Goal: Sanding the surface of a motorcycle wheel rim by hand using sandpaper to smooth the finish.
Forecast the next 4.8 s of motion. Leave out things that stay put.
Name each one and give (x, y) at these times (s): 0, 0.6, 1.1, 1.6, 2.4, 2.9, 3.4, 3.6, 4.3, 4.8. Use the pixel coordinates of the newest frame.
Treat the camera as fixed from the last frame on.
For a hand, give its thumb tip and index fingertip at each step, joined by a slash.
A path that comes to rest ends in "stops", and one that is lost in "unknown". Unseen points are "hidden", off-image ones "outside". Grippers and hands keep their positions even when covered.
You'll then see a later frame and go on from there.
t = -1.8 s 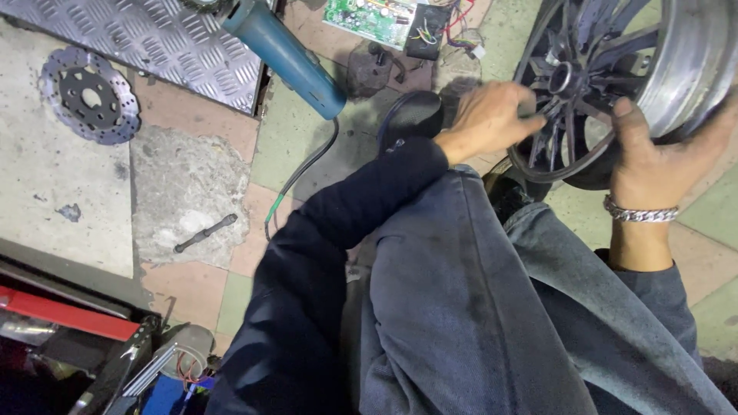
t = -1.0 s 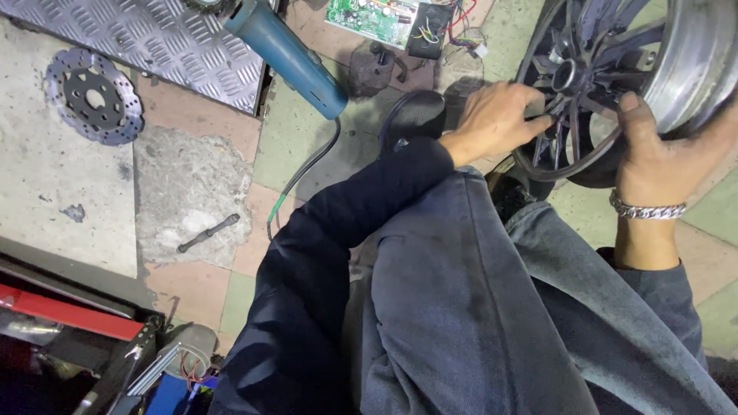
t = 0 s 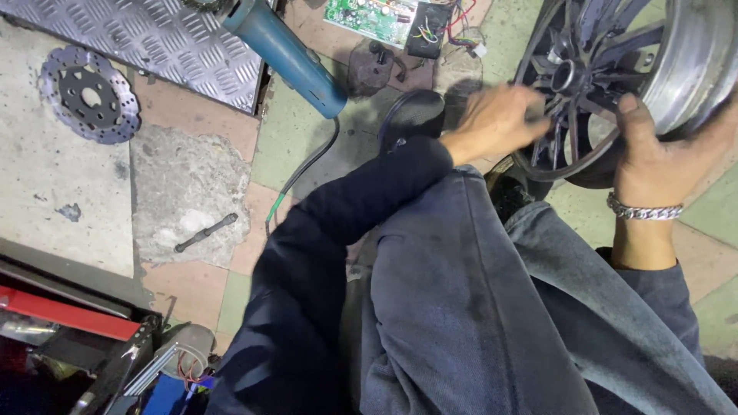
small folded piece of dark sandpaper: (539, 115) (540, 112) (535, 112) (539, 115) (540, 112) (538, 133) (537, 141) (542, 107) (544, 125) (543, 128)
left hand: (537, 121)/(530, 123) (543, 118)/(536, 106) (540, 121)/(526, 122) (545, 121)/(533, 102) (545, 120)/(536, 111) (538, 137)/(528, 141) (539, 143)/(538, 134) (544, 111)/(544, 96) (544, 128)/(540, 125) (545, 133)/(536, 135)
right hand: (623, 94)/(733, 66) (633, 94)/(730, 71) (627, 95)/(718, 67) (629, 99)/(719, 75) (632, 97)/(711, 77) (634, 93)/(724, 71) (626, 94)/(722, 58) (631, 96)/(715, 72) (630, 94)/(718, 69) (633, 99)/(729, 75)

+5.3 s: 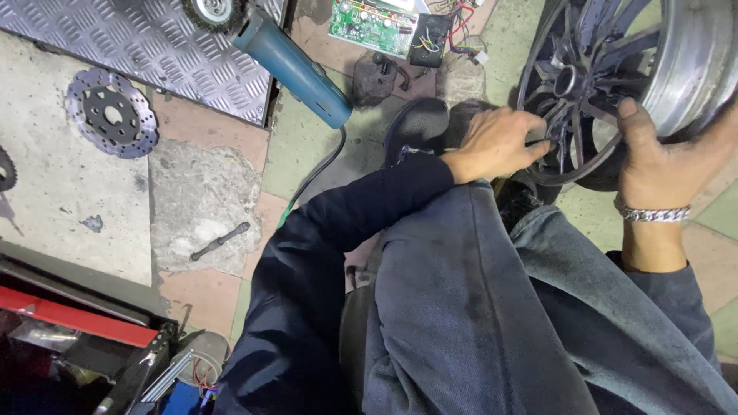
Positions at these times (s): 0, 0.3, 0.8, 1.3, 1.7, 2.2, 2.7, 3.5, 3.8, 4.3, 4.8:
small folded piece of dark sandpaper: (537, 141) (539, 140) (535, 147) (536, 121) (536, 156) (536, 116) (532, 157) (539, 156) (536, 143) stops
left hand: (540, 143)/(536, 138) (539, 145)/(534, 145) (532, 150)/(533, 150) (541, 124)/(541, 111) (540, 162)/(533, 158) (547, 118)/(542, 101) (541, 173)/(534, 157) (539, 163)/(527, 165) (541, 150)/(536, 145) (545, 154)/(535, 151) (544, 152)/(525, 157)
right hand: (630, 101)/(719, 72) (627, 105)/(724, 76) (622, 105)/(736, 77) (624, 108)/(713, 71) (624, 104)/(722, 76) (623, 106)/(718, 78) (625, 106)/(726, 70) (615, 108)/(721, 73) (619, 105)/(723, 68) (637, 106)/(715, 78) (631, 100)/(712, 79)

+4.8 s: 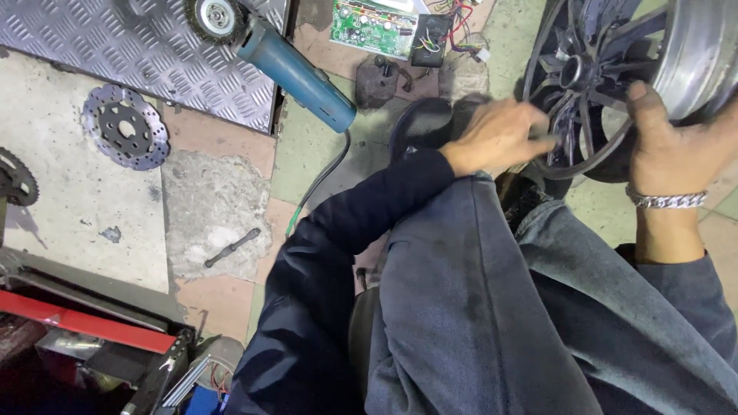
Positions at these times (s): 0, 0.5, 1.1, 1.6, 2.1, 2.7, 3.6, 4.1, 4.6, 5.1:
dark spoked motorcycle wheel rim: (634, 71) (633, 69) (631, 72) (630, 72) (630, 71) (630, 72) (624, 78) (640, 47) (642, 64) (618, 84)
small folded piece of dark sandpaper: (544, 136) (538, 149) (545, 130) (545, 131) (546, 127) (540, 140) (538, 132) (538, 128) (524, 123) (522, 135)
left hand: (549, 142)/(529, 148) (539, 158)/(524, 157) (545, 139)/(537, 138) (546, 138)/(540, 135) (550, 134)/(529, 142) (540, 152)/(534, 153) (541, 142)/(535, 140) (540, 135)/(528, 140) (532, 128)/(530, 118) (535, 136)/(529, 137)
right hand: (635, 83)/(721, 56) (633, 86)/outside (636, 87)/(723, 55) (632, 87)/(723, 53) (633, 85)/(727, 50) (627, 87)/(726, 51) (625, 90)/(722, 51) (614, 79)/(709, 50) (611, 93)/(695, 52) (595, 97)/(688, 51)

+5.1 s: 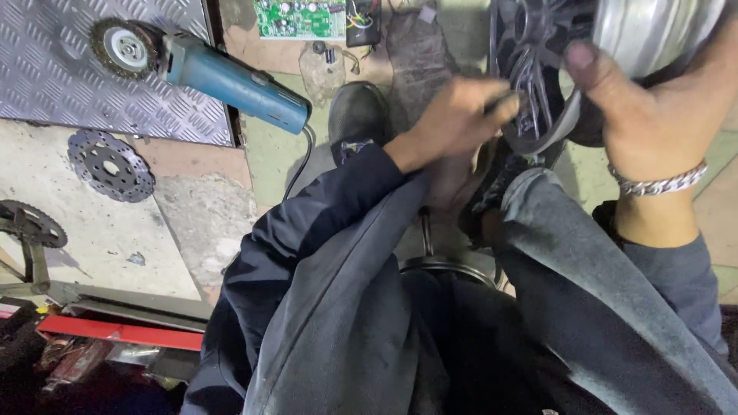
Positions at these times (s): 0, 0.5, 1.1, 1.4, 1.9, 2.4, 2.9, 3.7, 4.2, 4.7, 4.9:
dark spoked motorcycle wheel rim: (594, 35) (586, 36) (584, 22) (586, 27) (591, 29) (590, 33) (584, 33) (581, 37) (583, 35) (580, 38) (576, 44)
small folded piece of dark sandpaper: (499, 103) (501, 106) (501, 117) (503, 118) (505, 119) (505, 121) (502, 110) (503, 117) (506, 116) (500, 121) (494, 91)
left hand: (513, 104)/(511, 103) (509, 111)/(506, 93) (503, 115)/(499, 120) (502, 124)/(491, 129) (505, 127)/(503, 124) (504, 128)/(498, 130) (505, 114)/(499, 117) (503, 126)/(498, 127) (507, 121)/(496, 126) (500, 130)/(495, 136) (507, 93)/(504, 89)
right hand: (567, 54)/outside (569, 55)/outside (564, 46)/outside (567, 50)/outside (574, 51)/outside (567, 55)/outside (571, 52)/outside (572, 51)/(655, 10) (581, 50)/(632, 26) (565, 54)/outside (564, 54)/outside

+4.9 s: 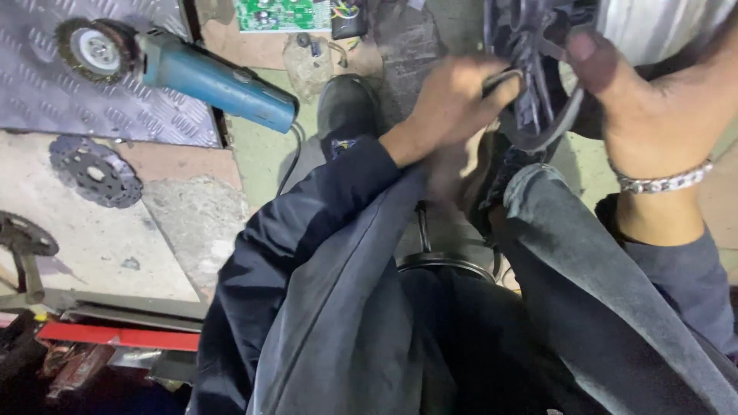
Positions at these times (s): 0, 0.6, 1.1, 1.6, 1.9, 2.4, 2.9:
dark spoked motorcycle wheel rim: (593, 30) (598, 27) (594, 31) (605, 25) (634, 9) outside outside
small folded piece of dark sandpaper: (499, 81) (505, 109) (505, 67) (506, 56) (463, 112) (445, 114) (434, 102)
left hand: (514, 84)/(510, 79) (510, 112)/(504, 124) (515, 75)/(508, 53) (517, 67)/(504, 43) (480, 119)/(475, 110) (464, 116)/(449, 128) (448, 105)/(441, 98)
right hand: (578, 41)/outside (592, 38)/outside (585, 35)/outside (591, 39)/outside (610, 41)/outside (566, 127)/(649, 60) (731, 67)/outside

